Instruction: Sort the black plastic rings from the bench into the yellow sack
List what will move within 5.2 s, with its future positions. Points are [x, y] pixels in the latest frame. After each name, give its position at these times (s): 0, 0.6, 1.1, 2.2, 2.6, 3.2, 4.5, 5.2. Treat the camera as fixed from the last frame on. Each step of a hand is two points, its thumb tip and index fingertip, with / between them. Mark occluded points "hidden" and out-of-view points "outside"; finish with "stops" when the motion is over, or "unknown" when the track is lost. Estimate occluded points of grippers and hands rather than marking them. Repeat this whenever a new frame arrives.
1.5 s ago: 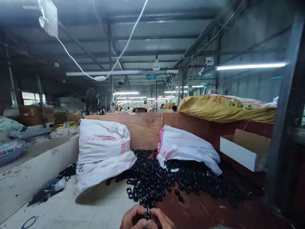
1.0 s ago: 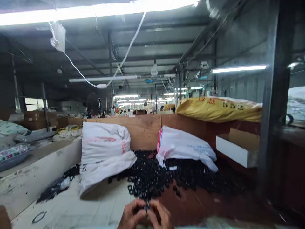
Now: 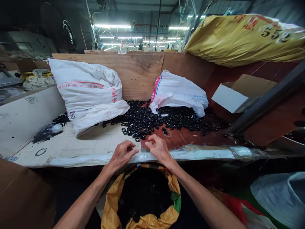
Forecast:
left hand: [138, 154]/[137, 152] [139, 142]/[139, 140] [137, 144]/[141, 140] [141, 144]/[141, 141] [142, 145]/[141, 142] [140, 144]/[140, 140] [129, 136]/[129, 131] [130, 140]/[130, 137]
right hand: [144, 148]/[146, 149] [145, 142]/[142, 140] [146, 139]/[146, 138] [144, 140]/[142, 138] [144, 140]/[144, 145] [143, 142]/[143, 144] [145, 139]/[143, 137] [144, 142]/[140, 141]

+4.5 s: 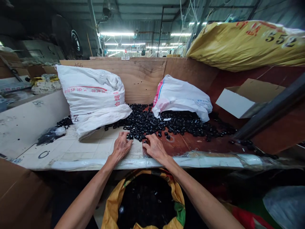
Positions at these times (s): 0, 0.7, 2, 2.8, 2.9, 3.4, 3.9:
black plastic ring: [130, 137] [132, 142] [141, 145] [142, 144] [141, 144] [140, 145] [140, 149]
left hand: [131, 139]/[132, 134] [132, 144]/[132, 141] [140, 149]/[140, 143] [141, 149]/[141, 145] [141, 149]/[141, 145] [140, 149]/[141, 145] [141, 152]/[141, 148]
right hand: [147, 143]/[146, 141] [147, 146]/[143, 145] [144, 146]/[142, 144] [143, 145]/[142, 147] [143, 146]/[142, 146] [142, 147]/[145, 153] [143, 149]/[142, 151]

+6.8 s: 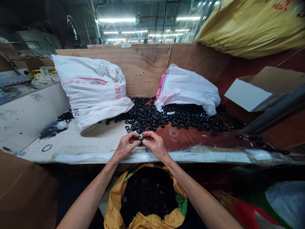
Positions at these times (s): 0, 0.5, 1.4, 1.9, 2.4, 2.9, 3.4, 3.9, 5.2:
black plastic ring: [141, 138] [141, 139] [142, 141] [141, 139] [141, 146] [140, 158] hidden hidden hidden
black plastic ring: hidden hidden hidden hidden hidden hidden [129, 131] [139, 141] [140, 142]
left hand: [140, 141]/[140, 138] [141, 142]/[141, 138] [143, 143]/[142, 140] [141, 142]/[140, 139] [141, 151]/[140, 147] [139, 163]/[142, 158] [130, 133]/[129, 130] [137, 145]/[139, 140] [140, 147]/[140, 141]
right hand: [144, 141]/[143, 136] [144, 140]/[143, 138] [144, 139]/[144, 133] [142, 143]/[145, 148] [144, 150]/[142, 149] [143, 157]/[143, 161] [141, 144]/[139, 144] [143, 143]/[142, 140] [142, 144]/[142, 142]

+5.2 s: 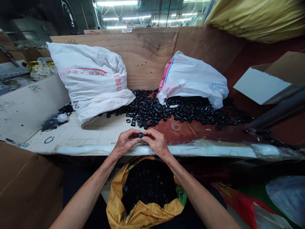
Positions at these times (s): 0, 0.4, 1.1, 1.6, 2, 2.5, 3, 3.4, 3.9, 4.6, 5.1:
black plastic ring: hidden hidden hidden hidden hidden [155, 132] [155, 132] [155, 132] [155, 132] [153, 135] [144, 131]
left hand: [141, 140]/[141, 134] [140, 139]/[141, 135] [141, 139]/[141, 135] [140, 139]/[139, 134] [140, 139]/[139, 135] [140, 139]/[139, 135] [141, 142]/[142, 138] [140, 151]/[140, 146] [139, 159]/[144, 154] [138, 129]/[138, 128] [143, 135]/[142, 129]
right hand: [143, 137]/[143, 135] [143, 136]/[142, 135] [144, 138]/[143, 135] [142, 136]/[142, 135] [143, 138]/[141, 136] [141, 137]/[144, 143] [143, 139]/[143, 140] [144, 147]/[143, 149] [143, 150]/[144, 157] [153, 136]/[151, 135] [146, 134]/[144, 132]

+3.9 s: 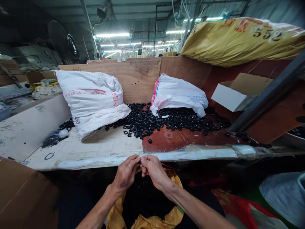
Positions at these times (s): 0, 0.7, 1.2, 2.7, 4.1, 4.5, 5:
black plastic ring: [150, 141] [149, 144] [140, 141] [140, 143] hidden hidden hidden
left hand: [136, 166]/[141, 161] [135, 140]/[135, 138] [140, 144]/[139, 139] [140, 146]/[140, 142] [135, 145]/[138, 135] [138, 143]/[140, 141] [131, 142]/[134, 140]
right hand: [140, 157]/[141, 165] [149, 145]/[147, 144] [142, 144]/[141, 141] [142, 145]/[145, 149] [147, 141]/[146, 134] [147, 141]/[146, 139] [144, 147]/[139, 141]

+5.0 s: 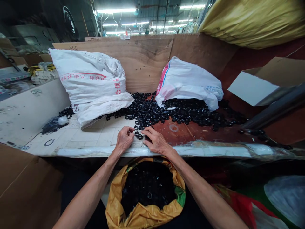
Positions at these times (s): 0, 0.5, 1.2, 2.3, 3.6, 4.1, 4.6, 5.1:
black plastic ring: [129, 133] [138, 138] [141, 133] [142, 136] [140, 146] [142, 148] hidden hidden
left hand: [132, 133]/[135, 131] [139, 139]/[142, 135] [142, 136]/[142, 132] [142, 139]/[143, 135] [141, 149]/[141, 145] [142, 152]/[143, 148] [140, 143]/[137, 138] [138, 137]/[141, 132]
right hand: [146, 140]/[141, 133] [148, 137]/[144, 136] [146, 136]/[144, 133] [146, 134]/[145, 140] [145, 147]/[143, 148] [146, 150]/[144, 150] [149, 138]/[149, 135] [146, 135]/[146, 132]

